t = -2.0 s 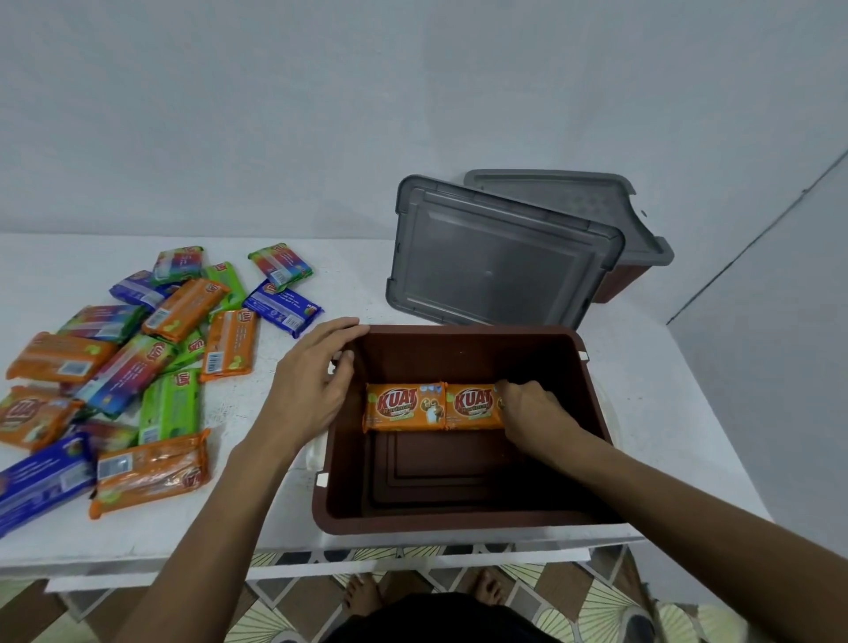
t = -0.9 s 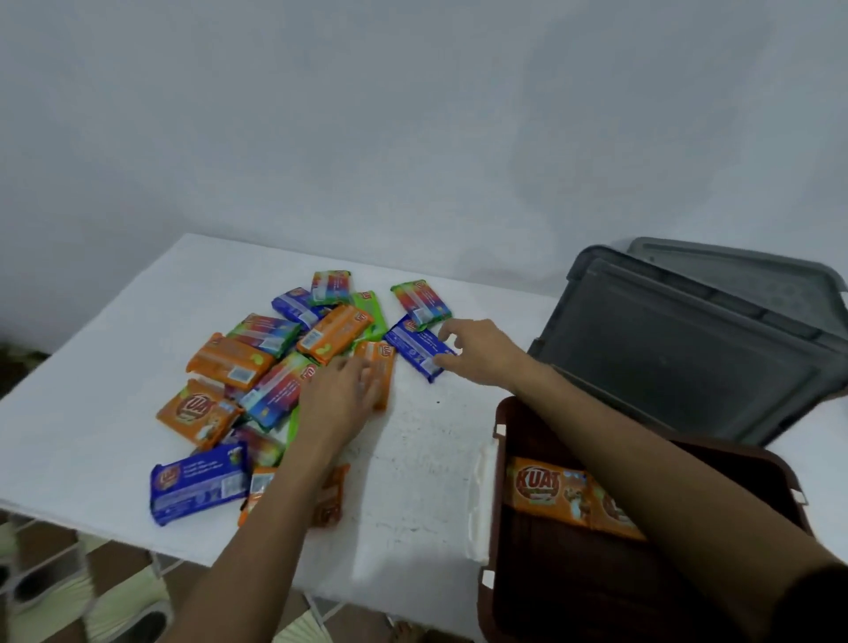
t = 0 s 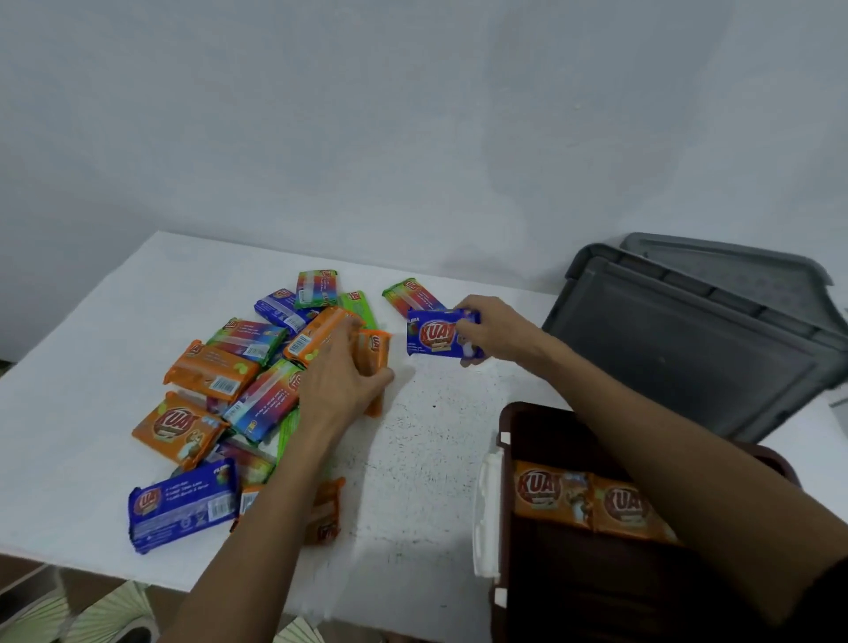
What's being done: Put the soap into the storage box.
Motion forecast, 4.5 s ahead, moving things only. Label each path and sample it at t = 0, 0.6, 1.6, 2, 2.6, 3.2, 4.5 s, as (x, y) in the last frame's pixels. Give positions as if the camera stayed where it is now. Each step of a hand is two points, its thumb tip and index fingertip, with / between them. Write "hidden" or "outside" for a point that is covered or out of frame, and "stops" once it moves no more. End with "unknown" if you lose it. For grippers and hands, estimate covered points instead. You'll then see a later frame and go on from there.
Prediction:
blue soap bar: (444, 334) (609, 362) (552, 553) stops
orange soap bar: (371, 367) (457, 342) (537, 396) (540, 399) (592, 443) (671, 570) (644, 571)
left hand: (397, 367)/(360, 317) (447, 368)/(436, 305) (529, 421)/(517, 353) (534, 423)/(525, 355) (596, 478)/(585, 395) (541, 450)/(547, 424) (539, 456)/(534, 429)
right hand: (452, 323)/(454, 315) (658, 364)/(637, 332) (587, 572)/(563, 518) (571, 572)/(554, 524) (644, 466)/(627, 421) (706, 570)/(678, 519) (648, 516)/(640, 478)

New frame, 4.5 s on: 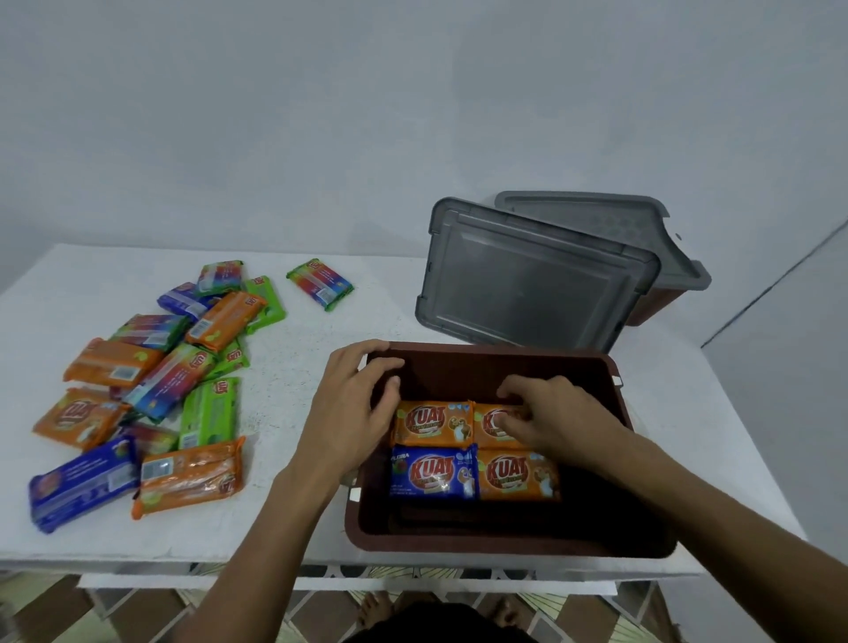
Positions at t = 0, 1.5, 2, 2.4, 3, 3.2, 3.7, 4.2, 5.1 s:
rainbow soap bar: (319, 282) (319, 293) (319, 275) (374, 253) (462, 349) (456, 394) (431, 418) stops
orange soap bar: (225, 320) (231, 308) (258, 306) (275, 269) (383, 300) (398, 319) (400, 322) (405, 325) (471, 400)
left hand: (394, 379)/(398, 361) (246, 313)/(230, 290) (273, 324)/(256, 279) (296, 289)/(280, 237) (376, 323)/(362, 269) (388, 340)/(376, 288) (392, 344)/(380, 290) (396, 345)/(384, 291) (403, 361)/(403, 330)
right hand: (492, 416)/(493, 390) (318, 312)/(332, 273) (325, 257)/(326, 267) (388, 252)/(384, 227) (496, 348)/(482, 311) (480, 396)/(470, 360) (454, 421)/(449, 384) (470, 351)/(466, 353) (508, 401)/(498, 365)

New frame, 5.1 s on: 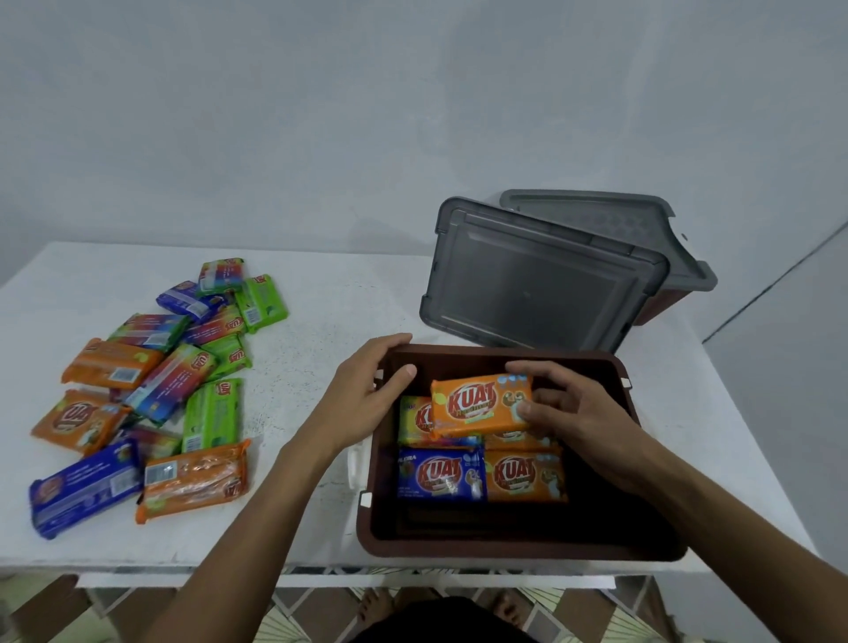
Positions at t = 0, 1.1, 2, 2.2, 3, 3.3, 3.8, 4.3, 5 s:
orange soap bar: (482, 404) (437, 472) stops
green soap bar: (212, 415) (212, 415) (212, 415) (212, 415) (226, 408) (254, 353) (385, 315) (532, 371) (519, 421)
orange soap bar: (193, 480) (193, 480) (193, 480) (192, 481) (201, 477) (193, 435) (259, 340) (404, 339) (426, 344)
left hand: (412, 364)/(411, 333) (403, 365)/(411, 337) (212, 461)/(201, 418) (190, 507)/(177, 451) (207, 514)/(185, 456) (216, 469)/(192, 406) (296, 373)/(251, 309) (412, 372)/(382, 312) (434, 372)/(402, 313)
right hand: (520, 405)/(509, 368) (456, 476)/(455, 450) (254, 382)/(233, 366) (227, 413)/(186, 399) (240, 441)/(201, 394) (265, 378)/(238, 329) (410, 349)/(396, 285) (552, 394)/(546, 337) (541, 434)/(539, 385)

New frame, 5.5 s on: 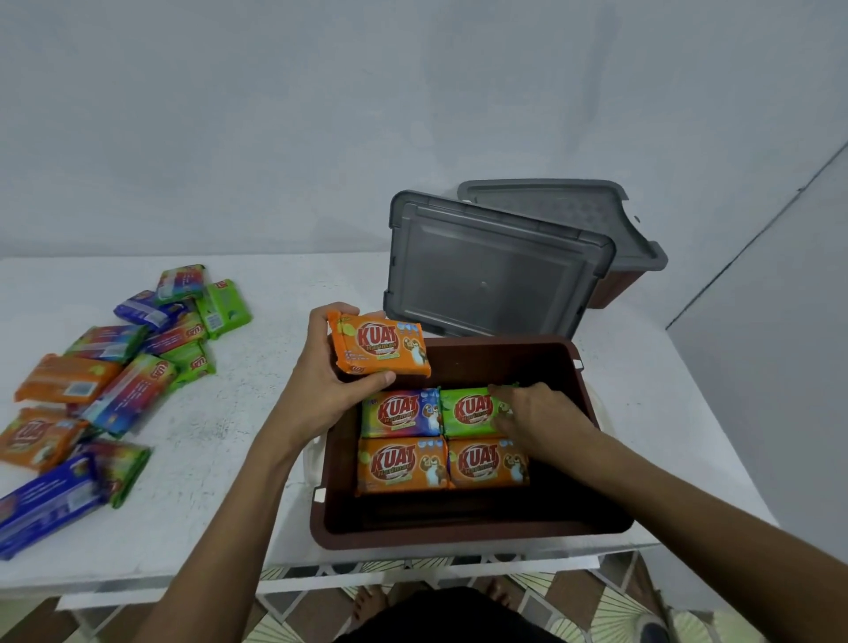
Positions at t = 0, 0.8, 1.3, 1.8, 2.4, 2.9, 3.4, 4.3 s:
orange soap bar: (379, 343) (459, 388) (487, 454) (484, 457) (493, 460) stops
rainbow soap bar: (129, 394) (129, 394) (129, 394) (129, 394) (129, 394) (129, 394) (120, 402) (169, 358)
blue soap bar: (48, 504) (48, 504) (48, 504) (48, 504) (48, 504) (48, 504) (65, 493) (39, 419)
left hand: (396, 375)/(358, 316) (393, 390)/(370, 328) (380, 393)/(368, 349) (374, 391)/(372, 361) (334, 406)/(343, 381) (131, 471)/(122, 437) (92, 514)/(58, 457) (74, 444)/(15, 388)
right hand: (489, 412)/(488, 387) (486, 402)/(481, 358) (506, 467)/(491, 423) (498, 459)/(489, 429) (427, 422)/(429, 386) (195, 383)/(192, 349) (140, 412)/(99, 386) (189, 376)/(181, 321)

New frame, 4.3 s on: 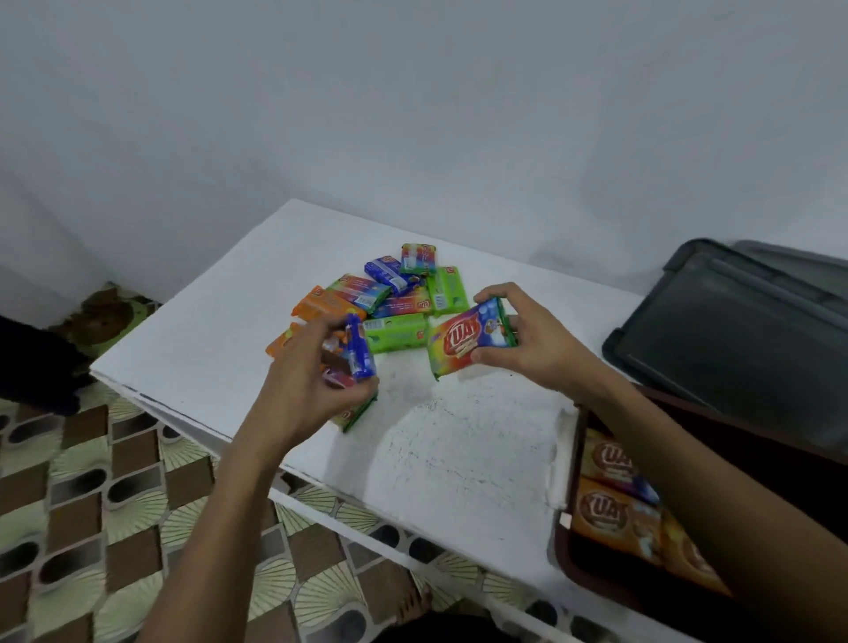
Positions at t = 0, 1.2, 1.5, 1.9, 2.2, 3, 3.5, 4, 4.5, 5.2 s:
rainbow soap bar: (470, 337) (629, 457) (618, 461) stops
blue soap bar: (355, 347) (607, 373) (606, 375) (612, 380) (630, 391) (715, 476) (683, 518) (622, 513) stops
left hand: (378, 379)/(360, 320) (603, 398)/(581, 347) (606, 397)/(578, 346) (608, 401)/(586, 346) (615, 403)/(606, 345) (602, 408)/(610, 383) (603, 409)/(606, 383) (596, 406)/(602, 382) (601, 411)/(606, 381) (405, 358)/(406, 336)
right hand: (471, 356)/(477, 306) (666, 481)/(664, 432) (652, 483)/(642, 444) (680, 421)/(676, 391) (675, 399)/(673, 366) (718, 461)/(746, 436) (697, 518)/(699, 482) (642, 530)/(645, 489) (648, 522)/(641, 476) (495, 337)/(493, 314)

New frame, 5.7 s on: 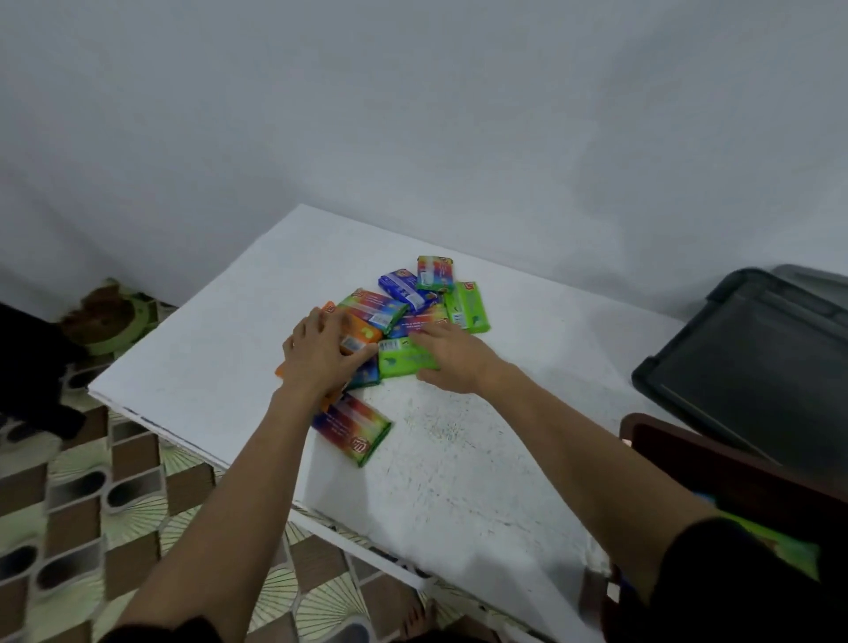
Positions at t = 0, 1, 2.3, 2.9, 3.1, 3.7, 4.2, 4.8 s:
green soap bar: (412, 355) (484, 335) outside (812, 567) (793, 560) outside stops
orange soap bar: (344, 330) (390, 316) (699, 445) (701, 447) (700, 446) (715, 462) (755, 503) outside
left hand: (373, 344)/(342, 314) (417, 327)/(385, 286) (680, 442)/(699, 404) (688, 447)/(704, 400) (688, 447)/(701, 397) (702, 460)/(726, 415) (717, 461)/(728, 422) (664, 461)/(682, 446)
right hand: (418, 371)/(413, 330) (487, 323)/(486, 344) outside (813, 559)/(806, 515) (797, 559)/(789, 515) (821, 503)/(801, 464) (788, 507)/(781, 478) outside

